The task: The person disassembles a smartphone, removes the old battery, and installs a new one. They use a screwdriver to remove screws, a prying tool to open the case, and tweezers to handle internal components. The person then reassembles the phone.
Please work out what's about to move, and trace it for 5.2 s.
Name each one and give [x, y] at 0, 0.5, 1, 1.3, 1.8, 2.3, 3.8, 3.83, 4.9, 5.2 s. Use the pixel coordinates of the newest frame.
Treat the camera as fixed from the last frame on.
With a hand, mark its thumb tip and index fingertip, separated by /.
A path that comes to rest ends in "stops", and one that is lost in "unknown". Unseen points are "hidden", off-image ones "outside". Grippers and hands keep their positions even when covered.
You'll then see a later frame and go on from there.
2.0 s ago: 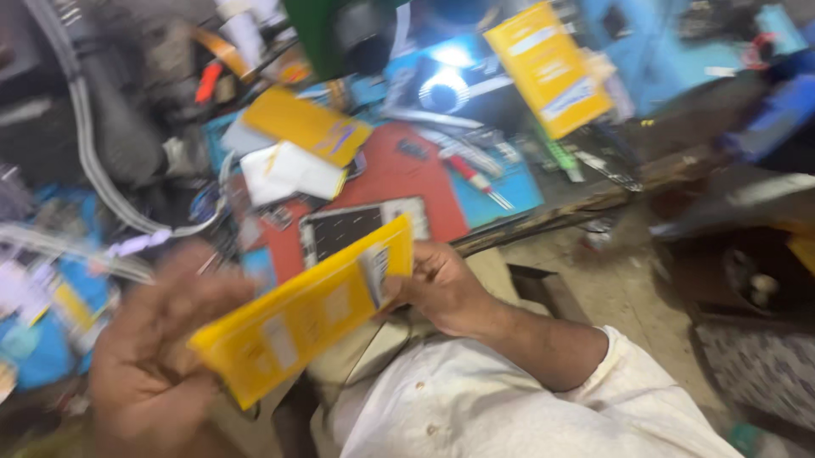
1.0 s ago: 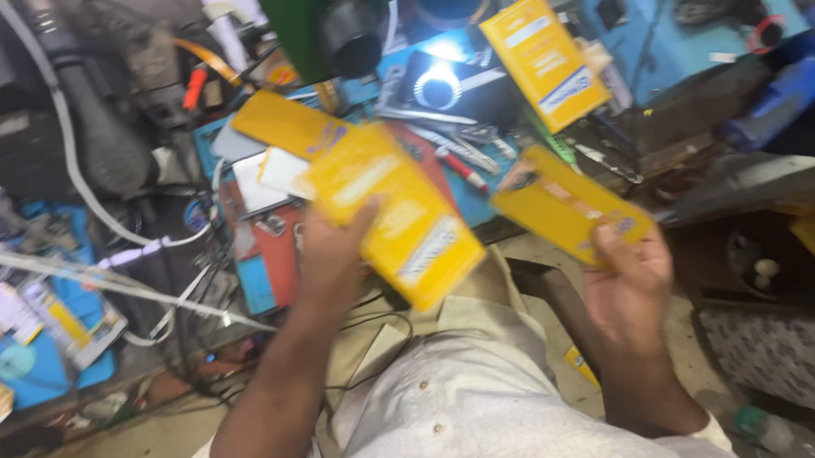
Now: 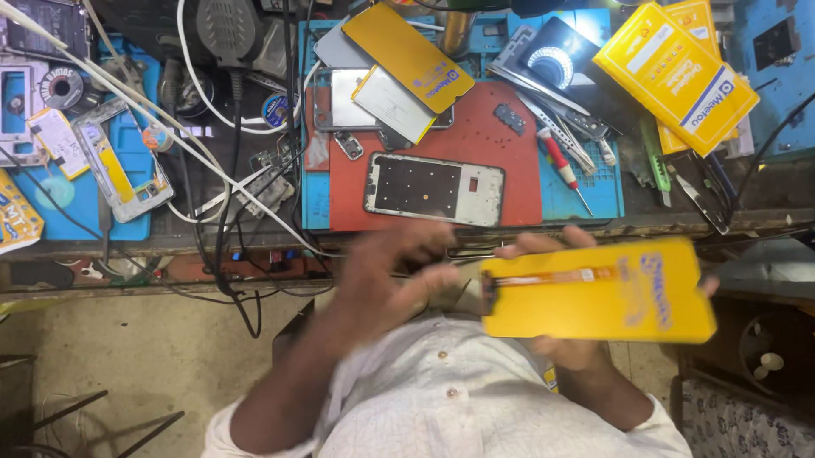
yellow-backed replacement screen with flex cable: [596, 293] [566, 247] [468, 206] [440, 185] [444, 185] [444, 185] [509, 231] [512, 238] [520, 234] [561, 220]
opened smartphone chassis: [434, 191] [438, 201] [331, 238] [332, 227] [345, 186] [361, 224] [342, 215] [348, 215] [408, 208] [433, 228]
left hand: [453, 272]/[443, 218] [406, 247]/[384, 151] [258, 242]/[263, 164] [274, 203]/[291, 148] [283, 174]/[298, 114] [289, 229]/[295, 159] [277, 197]/[315, 136] [283, 194]/[321, 135] [358, 225]/[369, 132] [398, 276]/[391, 157]
right hand: [541, 316]/[567, 225] [561, 286]/[538, 215] [483, 234]/[462, 205] [458, 190]/[458, 160] [475, 279]/[474, 267] [440, 252]/[439, 232] [516, 263]/[498, 229] [527, 267]/[501, 234] [511, 303]/[551, 214] [538, 295]/[572, 190]

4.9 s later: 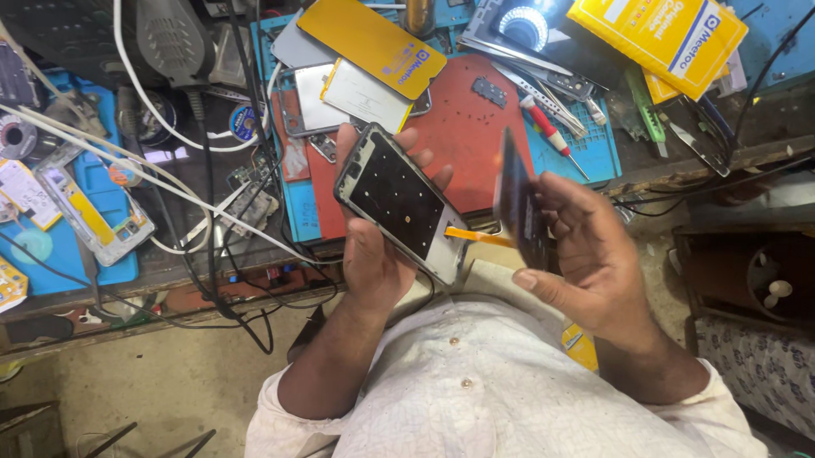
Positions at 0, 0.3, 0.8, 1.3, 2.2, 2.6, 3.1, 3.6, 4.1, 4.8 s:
yellow-backed replacement screen with flex cable: [522, 210] [563, 189] [496, 221] [463, 234] [481, 164] hidden hidden hidden hidden hidden
opened smartphone chassis: [401, 204] [430, 221] [443, 224] [440, 230] [474, 187] [452, 189] [440, 192] [442, 192] stops
left hand: [352, 229]/[347, 127] [402, 274]/[374, 150] [436, 289]/[398, 166] [448, 290]/[418, 171] [407, 197]/[389, 143] [414, 202]/[421, 177] [397, 205]/[383, 154] [404, 212]/[387, 160] [418, 219]/[390, 167] [413, 222]/[394, 166]
right hand: [522, 281]/[550, 183] [549, 270]/[568, 154] [496, 293]/[507, 195] [470, 299]/[471, 210] [523, 216]/[526, 182] [490, 202]/[519, 155] [437, 221]/[431, 199] [440, 229]/[429, 212] stops

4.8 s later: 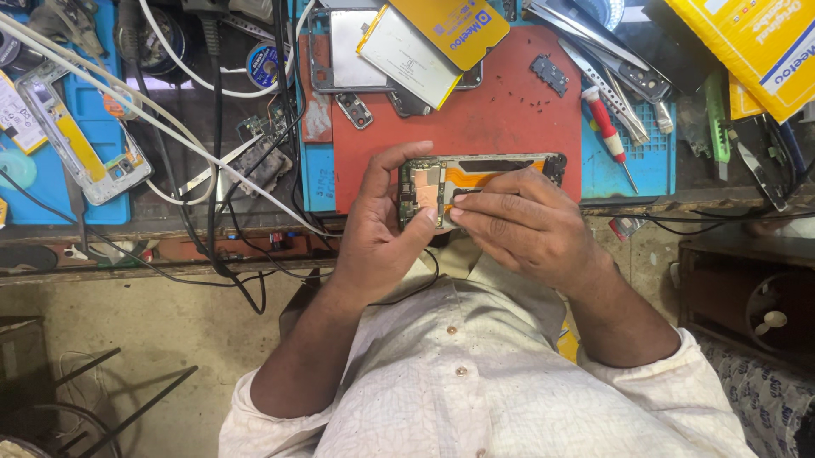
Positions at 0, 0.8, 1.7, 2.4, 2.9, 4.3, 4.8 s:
opened smartphone chassis: [480, 190] [480, 192] [457, 199] stops
white phone battery: [410, 57] [410, 57] [410, 57] [399, 57] [522, 78] [486, 197] [481, 198]
left hand: [435, 213]/[425, 148] [440, 215]/[427, 154] [423, 211]/[406, 157] [419, 213]/[401, 158] [413, 217]/[395, 158] [416, 198]/[403, 155] [421, 195]/[401, 163]
right hand: [462, 228]/[451, 209] [473, 234]/[450, 215] [446, 108]/[427, 87] [432, 118]/[405, 69] [567, 90]/[582, 58] [526, 193]/[533, 155] [508, 193]/[530, 151]

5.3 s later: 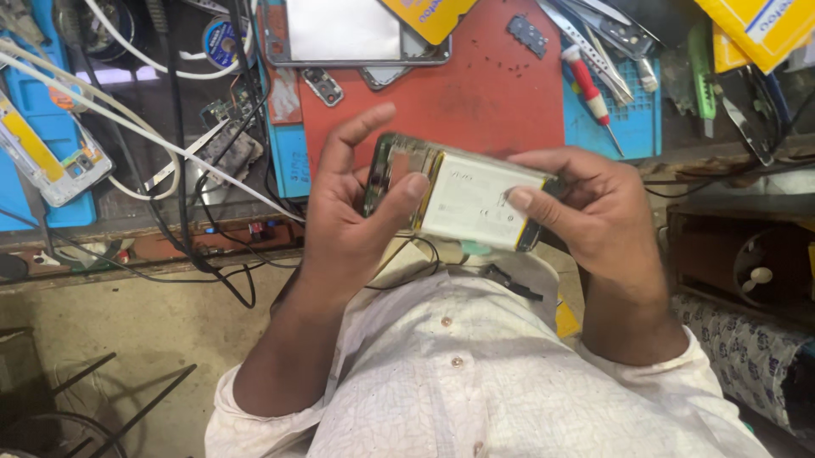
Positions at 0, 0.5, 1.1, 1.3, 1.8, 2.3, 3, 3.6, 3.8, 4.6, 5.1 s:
yellow-backed replacement screen with flex cable: hidden hidden hidden hidden hidden hidden [423, 221] [422, 209] [423, 203] [429, 190] [430, 181]
opened smartphone chassis: [461, 195] [473, 164] [376, 203] [389, 231] [407, 236] [426, 215] [429, 220] [428, 208] [429, 204] [434, 188] [435, 180]
white phone battery: [476, 204] [489, 196] [389, 224] [401, 247] [416, 253] [438, 238] hidden hidden hidden hidden hidden
metal cover plate with black film: [512, 282] [512, 282] [506, 286] [505, 276] [494, 128] [505, 131] stops
left hand: [417, 185]/[390, 117] [462, 205]/[463, 155] [359, 219]/[344, 162] [384, 229]/[370, 185] [402, 225]/[401, 184] [433, 199]/[440, 181] [406, 200]/[402, 173] [413, 189]/[405, 153] [418, 184]/[409, 149] [425, 166]/[414, 129] [428, 158]/[415, 116]
right hand: [517, 194]/[512, 162] [517, 204]/[513, 184] [499, 301]/[497, 272] [510, 283]/[502, 263] [507, 149]/[492, 126] [457, 256]/[456, 220] [479, 243]/[464, 229] [469, 234]/[463, 223] [471, 230]/[462, 217] [479, 210]/[470, 198] [481, 208]/[471, 193]

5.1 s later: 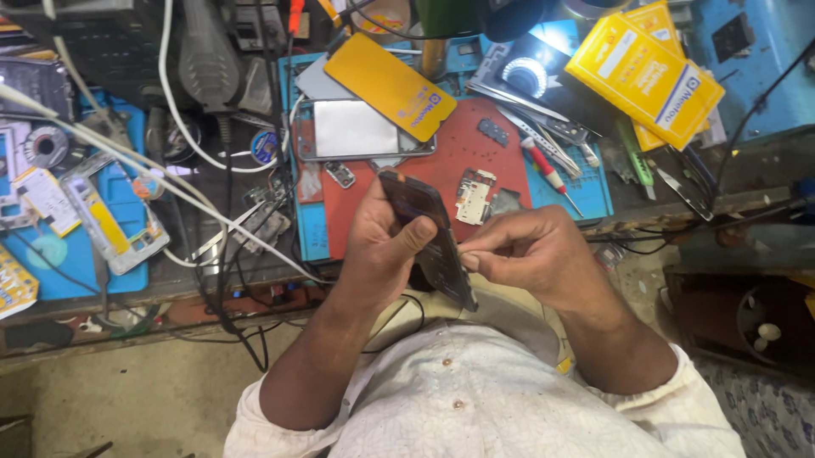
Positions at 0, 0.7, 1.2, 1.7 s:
left hand: [425, 222]/[414, 192] [426, 212]/[420, 181] [430, 207]/[424, 176] [429, 206]/[421, 168]
right hand: [472, 263]/[463, 251] [474, 255]/[467, 242] [476, 251]/[470, 238] [475, 248]/[470, 235]

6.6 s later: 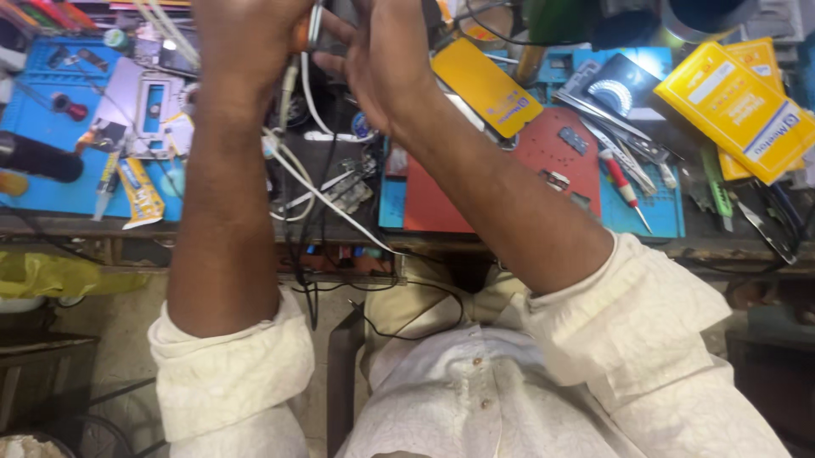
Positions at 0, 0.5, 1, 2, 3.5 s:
opened smartphone chassis: [315, 23] [359, 44] [462, 98] [484, 345] [452, 230]
red and white screwdriver: [621, 184] [621, 184] [621, 184] [621, 184] [591, 238]
white charging cable: hidden [325, 199] [361, 226] [377, 239] [335, 209]
right hand: outside outside/[336, 8] [523, 107]/[435, 85] [504, 396]/[488, 332] [583, 253]/[577, 221]

